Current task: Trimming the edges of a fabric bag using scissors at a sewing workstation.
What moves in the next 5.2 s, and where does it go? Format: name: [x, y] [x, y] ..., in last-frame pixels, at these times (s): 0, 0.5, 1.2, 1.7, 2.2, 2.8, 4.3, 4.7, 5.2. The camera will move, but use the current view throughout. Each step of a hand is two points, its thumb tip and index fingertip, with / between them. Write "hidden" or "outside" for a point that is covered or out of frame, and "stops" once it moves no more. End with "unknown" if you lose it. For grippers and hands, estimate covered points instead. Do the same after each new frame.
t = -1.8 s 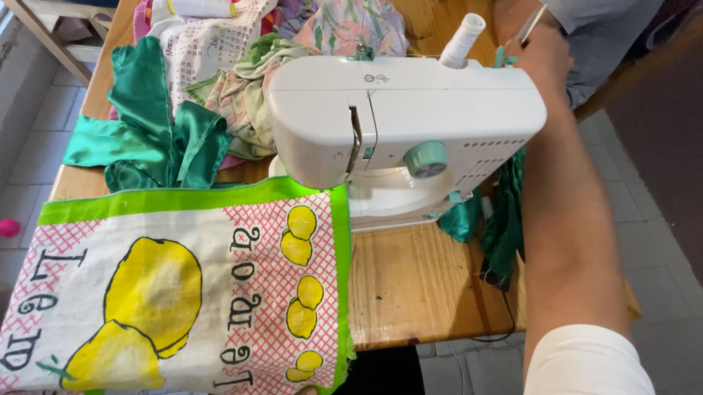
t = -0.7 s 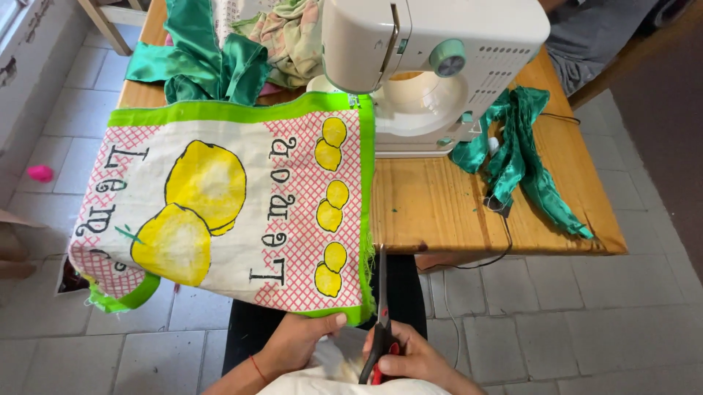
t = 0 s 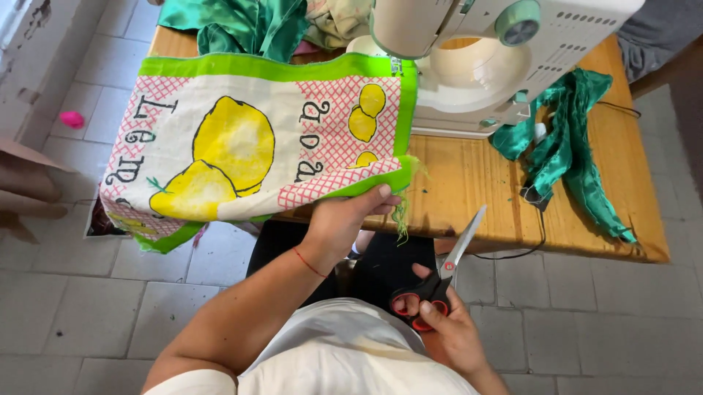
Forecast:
black and red scissors: [443, 278] [435, 279] [422, 289] [412, 284] stops
left hand: [387, 188]/[390, 185] [395, 209]/[391, 208] [395, 227]/[393, 225] [394, 232]/[393, 236] [394, 234]/[393, 240] [393, 222]/[370, 182] [397, 229]/[386, 201] [398, 230]/[386, 201] [400, 238]/[390, 206]
right hand: [423, 303]/[418, 267] [420, 327]/[412, 289] [438, 334]/[399, 301] [409, 322]/[397, 293] [401, 323]/[397, 295] [398, 323]/[400, 298] [406, 323]/[396, 296] stops

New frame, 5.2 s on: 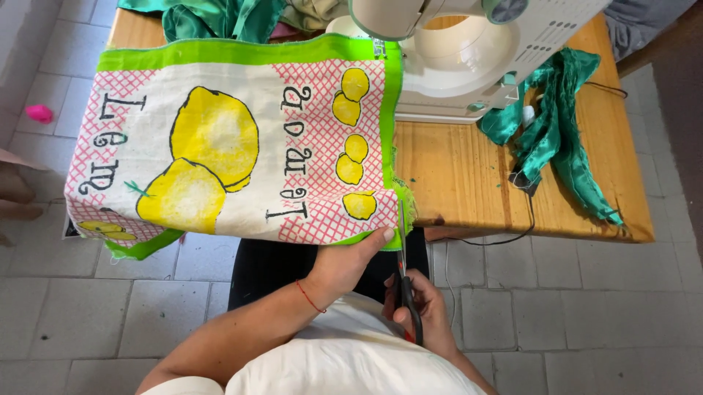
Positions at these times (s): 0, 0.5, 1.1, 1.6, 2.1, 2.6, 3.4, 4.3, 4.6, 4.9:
left hand: [389, 230]/[378, 198] [390, 236]/[376, 203] [390, 246]/[380, 214] [390, 248]/[380, 218] [390, 253]/[384, 223] [390, 254]/[383, 223] [389, 258]/[383, 229] [385, 263]/[380, 233] [386, 265]/[379, 235] [386, 267]/[380, 241]

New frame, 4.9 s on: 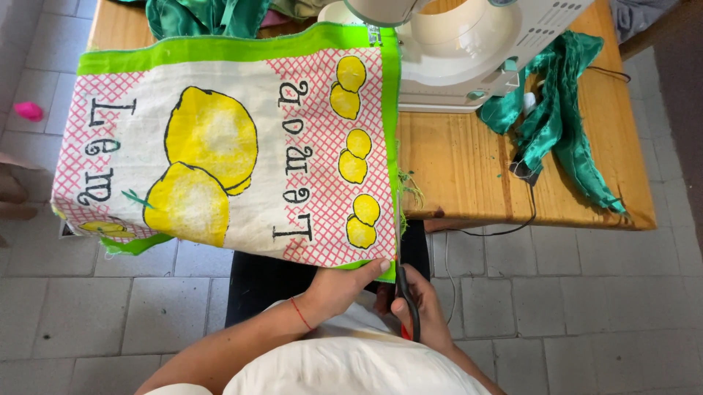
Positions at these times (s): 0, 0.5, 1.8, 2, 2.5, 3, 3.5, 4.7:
black and red scissors: [401, 266] [399, 266] [398, 260] [398, 258] [400, 262] [399, 261] [399, 259] [397, 248]
right hand: [395, 301]/[378, 272] [394, 300]/[378, 278] [395, 294]/[381, 272] [393, 295]/[383, 278] [399, 299]/[380, 265] [396, 297]/[382, 280] [397, 294]/[381, 274] [392, 281]/[384, 267]

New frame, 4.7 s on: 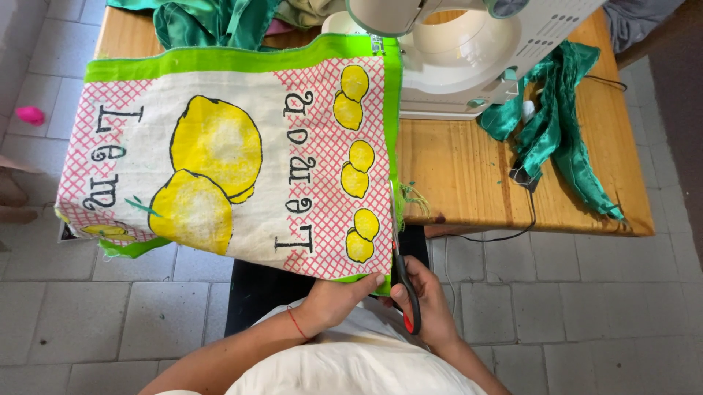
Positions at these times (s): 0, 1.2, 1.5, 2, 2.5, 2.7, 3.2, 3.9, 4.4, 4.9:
black and red scissors: [398, 255] [397, 248] [397, 245] [396, 247] [395, 247] [395, 247] [396, 246] [393, 238] stops
left hand: [381, 276]/[375, 248] [379, 276]/[375, 249] [379, 277]/[378, 251] [377, 279]/[374, 248] [376, 278]/[372, 250] [376, 278]/[371, 249] [375, 278]/[371, 245] [375, 281]/[367, 244] [374, 282]/[365, 245] [371, 288]/[364, 267]
right hand: [393, 287]/[385, 273] [390, 280]/[385, 270] [393, 277]/[381, 260] [392, 280]/[379, 260] [387, 282]/[382, 270] [387, 282]/[384, 272] [392, 281]/[379, 260] [385, 273]/[376, 255] [384, 272]/[378, 257] [387, 267]/[374, 246]

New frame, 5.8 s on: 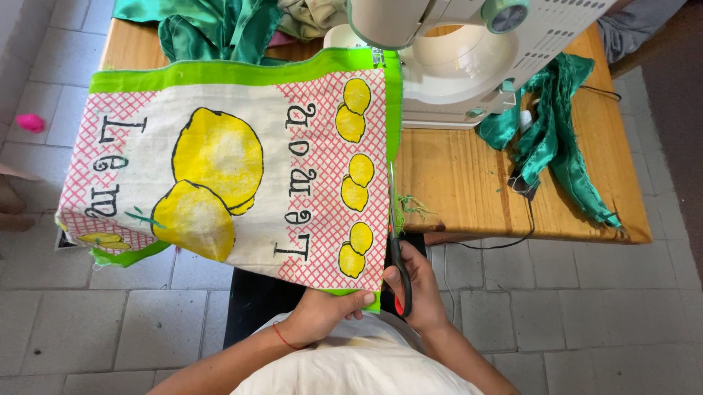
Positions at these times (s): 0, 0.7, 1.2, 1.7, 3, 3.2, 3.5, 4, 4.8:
lemon-print fabric bag: [237, 167] [237, 169] [237, 169] [237, 169] [241, 154] stops
black and red scissors: [394, 238] [394, 232] [396, 230] [395, 227] [407, 218] [409, 216] [411, 228] [415, 279] [435, 265]
left hand: [372, 296]/[365, 281] [371, 297]/[363, 279] [371, 298]/[362, 286] [371, 297]/[362, 286] [409, 218]/[418, 217] [410, 214]/[415, 218] [416, 226]/[422, 232] [424, 287]/[427, 291] [389, 242]/[413, 228]
right hand: [387, 270]/[377, 255] [388, 261]/[373, 240] [391, 263]/[371, 235] [388, 257]/[370, 239] [409, 284]/[417, 241] [410, 288]/[411, 249] [465, 250]/[449, 238] [402, 329]/[419, 300] [453, 301]/[423, 308]

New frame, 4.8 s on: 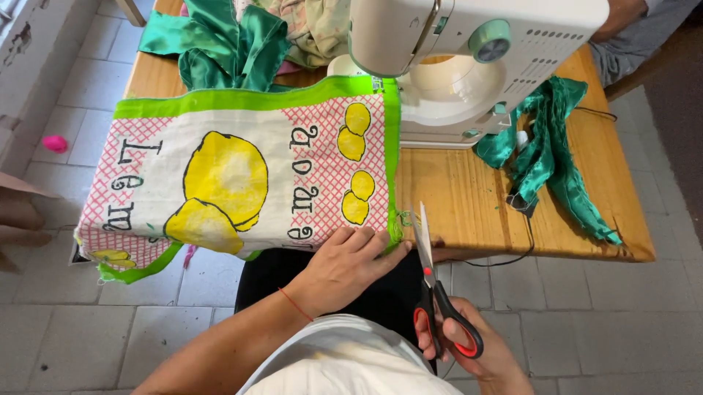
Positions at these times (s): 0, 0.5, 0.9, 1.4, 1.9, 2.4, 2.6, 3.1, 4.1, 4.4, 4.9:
black and red scissors: [431, 283] [421, 276] [412, 264] [400, 251] [399, 249] [398, 246] [399, 241] [399, 237] [400, 223] [399, 214] [400, 213]
left hand: [384, 260]/[407, 246] [389, 249]/[388, 248] [392, 252]/[389, 252] stops
right hand: [447, 319]/[419, 327] [437, 308]/[418, 325] [423, 298]/[406, 309] [394, 288]/[393, 290] [393, 283]/[392, 290] [396, 283]/[391, 287] [397, 277]/[391, 282] [396, 271]/[393, 280] [397, 256]/[394, 266] [397, 245]/[394, 257] [397, 243]/[394, 255]

